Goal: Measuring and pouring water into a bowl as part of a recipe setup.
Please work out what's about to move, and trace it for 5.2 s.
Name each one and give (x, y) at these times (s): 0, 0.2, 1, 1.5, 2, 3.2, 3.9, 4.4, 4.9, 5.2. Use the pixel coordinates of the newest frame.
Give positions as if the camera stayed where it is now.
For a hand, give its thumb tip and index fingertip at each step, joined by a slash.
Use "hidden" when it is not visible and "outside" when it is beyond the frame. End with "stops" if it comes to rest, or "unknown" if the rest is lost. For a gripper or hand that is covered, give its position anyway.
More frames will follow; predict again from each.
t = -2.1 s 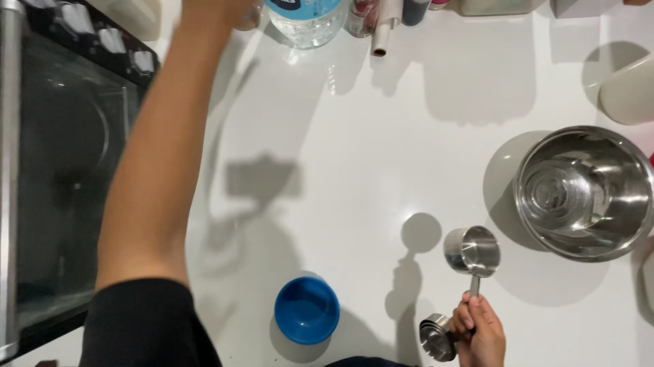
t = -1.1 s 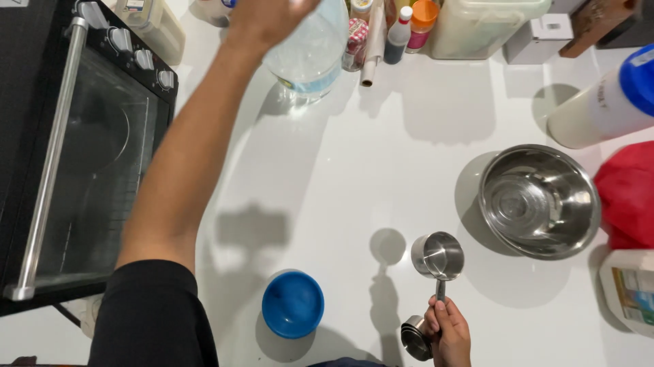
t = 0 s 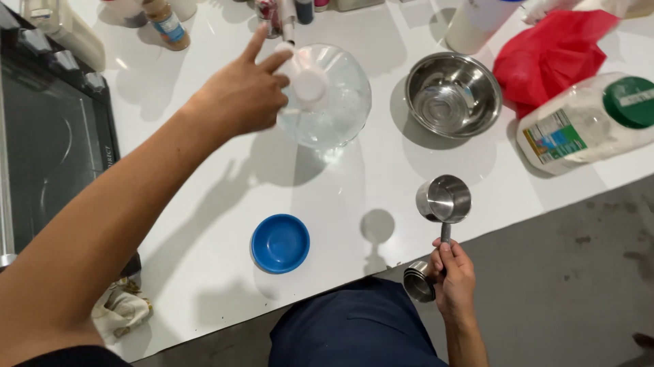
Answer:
large clear water bottle with blue label: (324, 99) (345, 87) (388, 79) (421, 95) (447, 106) stops
white bottle cap: (308, 87) (333, 26) (395, 29) (437, 41) (478, 51) hidden (490, 50) stops
set of steel measuring cups: (442, 219) (462, 240) (530, 174) (528, 157) (527, 153) (554, 120) (545, 161) (551, 169) (557, 172) (541, 179)
left hand: (275, 115)/(258, 108) (309, 82)/(297, 58) (380, 67)/(361, 57) (417, 88)/(392, 85) (460, 83)/(429, 74) unknown
right hand: (445, 243)/(434, 244) (463, 268)/(452, 266) (536, 197)/(523, 200) (541, 181)/(528, 185) (536, 178)/(523, 182) (583, 114)/(574, 112) (563, 149)/(558, 146) (522, 206)/(503, 209) (551, 193)/(564, 141) (567, 201)/(553, 204)

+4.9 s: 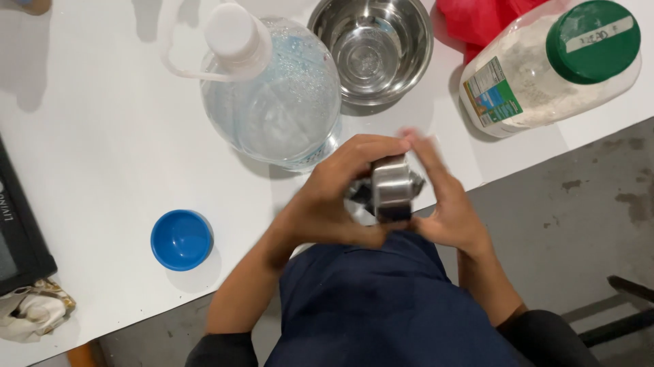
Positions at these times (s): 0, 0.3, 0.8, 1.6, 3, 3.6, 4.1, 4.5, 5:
large clear water bottle with blue label: (272, 94) (272, 94) (272, 94) (272, 94) (272, 94) (272, 94) (272, 94) (283, 104) (331, 162)
white bottle cap: (230, 30) (230, 30) (230, 30) hidden hidden (228, 137) (224, 137) stops
set of steel measuring cups: (389, 189) (371, 197) (362, 203) (395, 164) (424, 142) (431, 147) (417, 145) (452, 155) (469, 249)
left hand: (387, 226)/(398, 143) (342, 224)/(342, 144) (345, 246)/(318, 157) (357, 156)/(374, 80) unknown
right hand: (393, 209)/(421, 135) (412, 219)/(405, 218) (401, 233)/(405, 225) (392, 234)/(399, 229) (452, 160)/(436, 176) (456, 160)/(442, 175) (445, 154)/(433, 172) (480, 164)/(464, 180) (490, 273)/(471, 284)

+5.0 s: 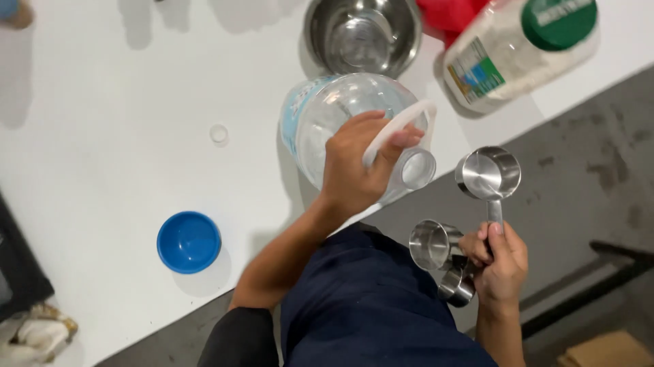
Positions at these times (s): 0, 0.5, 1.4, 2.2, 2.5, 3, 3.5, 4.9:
large clear water bottle with blue label: (345, 131) (367, 178) (389, 200) (382, 196) (376, 191) (375, 189) (374, 187) (370, 186)
set of steel measuring cups: (476, 206) (460, 291) (450, 307) (445, 302) (443, 298) (437, 295) (434, 294) (431, 292)
left hand: (404, 135)/(412, 137) (450, 252)/(448, 247) (469, 293)/(464, 287) (461, 287)/(454, 280) (455, 285)/(450, 278) (452, 283)/(446, 274) (450, 281)/(445, 273) (445, 280)/(441, 271)
right hand: (499, 224)/(483, 238) (479, 310)/(463, 320) (459, 310)/(452, 324) (452, 305)/(447, 320) (450, 303)/(445, 318) (444, 299)/(442, 313) (442, 297)/(437, 311) (439, 296)/(437, 310)

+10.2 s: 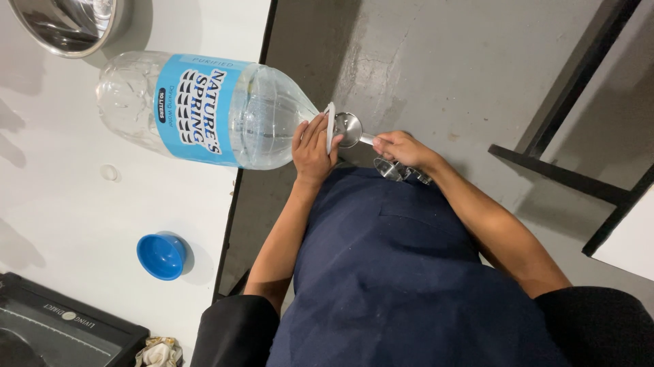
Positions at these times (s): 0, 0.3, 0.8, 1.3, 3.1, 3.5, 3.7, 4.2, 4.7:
large clear water bottle with blue label: (207, 110) (208, 109) (206, 111) (207, 111) hidden (110, 156) stops
set of steel measuring cups: (367, 144) (367, 144) (367, 144) (367, 144) (339, 134) (316, 137) (303, 142) (261, 169) (250, 170)
right hand: (374, 140)/(382, 155) (375, 141)/(383, 155) (375, 142)/(383, 154) (375, 141)/(382, 154) (353, 126)/(364, 143) (329, 127)/(342, 143) (314, 133)/(329, 146) (266, 157)/(284, 166) (254, 160)/(272, 167)

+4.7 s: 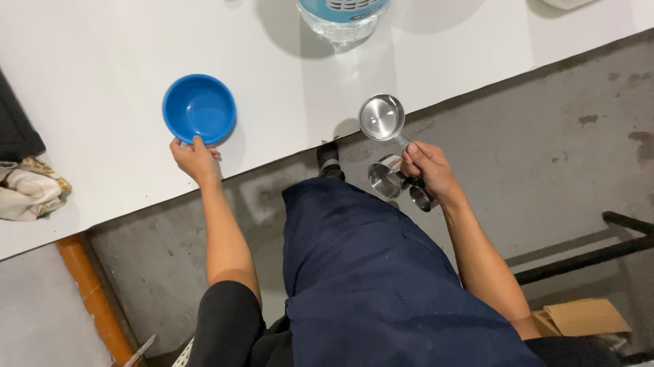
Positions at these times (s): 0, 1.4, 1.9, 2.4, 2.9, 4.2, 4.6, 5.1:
set of steel measuring cups: (392, 145) (437, 156) (448, 167) (462, 155) (447, 145) (461, 111) (519, 127) (572, 189)
small blue bowl: (199, 110) (411, 141) (410, 144) (411, 137) (390, 124) (200, 79) stops
left hand: (198, 136)/(186, 133) (380, 147)/(377, 131) (378, 150)/(375, 136) (379, 142)/(376, 127) (358, 127)/(357, 114) (195, 110)/(189, 110) (330, 149)/(337, 140) (496, 210)/(490, 160)
right hand: (412, 144)/(412, 163) (442, 177)/(435, 188) (436, 178)/(442, 185) (452, 166)/(454, 166) (434, 158)/(436, 158) (507, 105)/(484, 112) (574, 130)/(550, 129) (605, 215)/(580, 209)

